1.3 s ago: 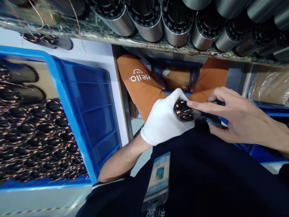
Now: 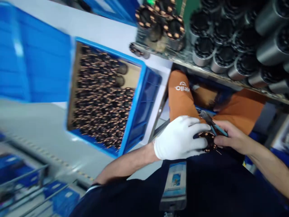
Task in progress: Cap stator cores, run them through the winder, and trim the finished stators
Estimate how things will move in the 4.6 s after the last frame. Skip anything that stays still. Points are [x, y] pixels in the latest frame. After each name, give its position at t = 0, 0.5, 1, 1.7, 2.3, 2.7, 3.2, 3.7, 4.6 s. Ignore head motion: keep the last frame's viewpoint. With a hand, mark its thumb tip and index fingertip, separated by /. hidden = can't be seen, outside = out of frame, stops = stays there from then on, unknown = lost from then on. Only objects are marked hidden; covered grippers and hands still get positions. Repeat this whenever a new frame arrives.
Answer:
blue-handled wire cutters: [212, 124] [217, 119] [212, 121] [218, 125] [227, 129] [217, 110] [244, 119] [240, 142] [229, 131]
copper-wound stator: [207, 140] [115, 73] [110, 58] hidden hidden hidden hidden hidden hidden
copper-wound stator: [146, 22] [146, 22] [146, 22] [154, 67] [207, 124] [198, 111] [214, 126] [213, 125] [218, 125]
left hand: [206, 153]/[203, 145] [121, 77]/[123, 70] [117, 64]/[122, 53] [183, 76]/[149, 39] [228, 137]/[219, 108] [208, 115]/[208, 100] [212, 142]/[216, 127] [224, 141]/[222, 126] [223, 136]/[219, 127]
right hand: [211, 141]/[205, 137] [214, 124]/[209, 120] [207, 123]/[203, 121] [216, 132]/[209, 119] [219, 137]/[212, 121] [210, 113]/[201, 111] [213, 139]/[216, 118] [239, 142]/[221, 122] [230, 133]/[216, 117]

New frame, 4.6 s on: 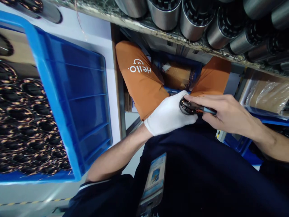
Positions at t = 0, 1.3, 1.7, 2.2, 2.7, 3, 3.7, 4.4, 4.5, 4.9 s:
blue-handled wire cutters: [201, 109] hidden [193, 105] [192, 104] [191, 108] [190, 113] [191, 84] [210, 124] [209, 125] [208, 120]
copper-wound stator: [187, 106] outside outside hidden hidden hidden hidden hidden hidden hidden
copper-wound stator: outside outside outside hidden [143, 108] [147, 119] [177, 102] [176, 115] [176, 116] [177, 111]
left hand: [196, 116]/[190, 108] [17, 53]/outside [2, 57]/[6, 29] unknown

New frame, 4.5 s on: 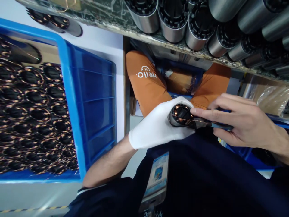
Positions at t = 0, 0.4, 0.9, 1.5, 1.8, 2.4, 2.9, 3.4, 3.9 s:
blue-handled wire cutters: [211, 124] [210, 119] [210, 121] [203, 107] [199, 96] [194, 109] [190, 111] [182, 110] [182, 112]
copper-wound stator: [181, 115] [181, 112] [192, 118] [187, 111] [188, 113] outside [11, 40] [40, 52] [28, 52]
left hand: [194, 129]/[193, 115] [192, 121]/[187, 110] [194, 122]/[194, 116] [196, 112]/[196, 115] [190, 133]/[187, 93] outside [19, 61]/outside [16, 64]/[25, 38] [42, 70]/[44, 67]
right hand: [212, 124]/[192, 111] [210, 121]/[192, 107] [209, 120]/[187, 105] [192, 124]/[186, 100] [192, 125]/[187, 112] [192, 113]/[187, 112] [187, 116]/[184, 114] [176, 115]/[177, 113] [176, 117]/[177, 114]

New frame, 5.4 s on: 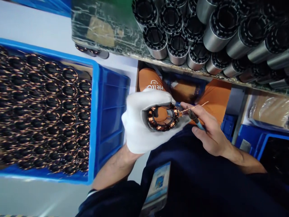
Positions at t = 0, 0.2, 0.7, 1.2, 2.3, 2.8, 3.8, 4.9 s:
blue-handled wire cutters: [195, 118] [197, 121] [185, 104] [209, 105] [208, 122] [206, 115] [182, 114] [175, 112]
copper-wound stator: hidden hidden [172, 115] [188, 118] [191, 116] [191, 116] [170, 129] [75, 72]
right hand: [190, 128]/[180, 107] [191, 129]/[179, 111] [183, 110]/[177, 113] [187, 129]/[188, 110] [211, 123]/[192, 110] [211, 118]/[194, 104] [186, 123]/[180, 124] [171, 116]/[171, 117]

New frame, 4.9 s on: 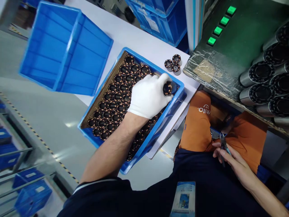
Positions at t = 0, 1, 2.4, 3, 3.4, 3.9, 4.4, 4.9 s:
blue-handled wire cutters: [224, 145] [191, 143] [125, 108] stops
left hand: [172, 94]/[170, 83] [172, 96]/[170, 95] [128, 162]/[132, 156] [129, 157]/[134, 156] [131, 161]/[137, 154] [114, 149]/[108, 142] [111, 153]/[109, 146] [110, 153]/[108, 146]
right hand: [219, 148]/[212, 145] [195, 168]/[186, 125] [144, 151]/[146, 140] [143, 152]/[142, 138] [191, 145]/[188, 142] [161, 93]/[158, 89] [156, 84]/[153, 80] [157, 101]/[158, 99]

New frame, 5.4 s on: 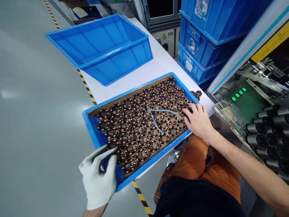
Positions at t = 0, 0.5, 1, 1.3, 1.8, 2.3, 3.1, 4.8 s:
left hand: [113, 155]/[116, 149] [114, 156]/[120, 152] [129, 156]/[121, 157] [139, 159]/[127, 155] [133, 153]/[127, 158] [141, 158]/[126, 157] [166, 150]/[159, 141] outside
right hand: [184, 116]/[183, 114] [166, 128]/[166, 126] [166, 135]/[163, 127] [186, 129]/[185, 120] [197, 115]/[197, 117] [190, 120]/[193, 118] [168, 134]/[170, 133] outside

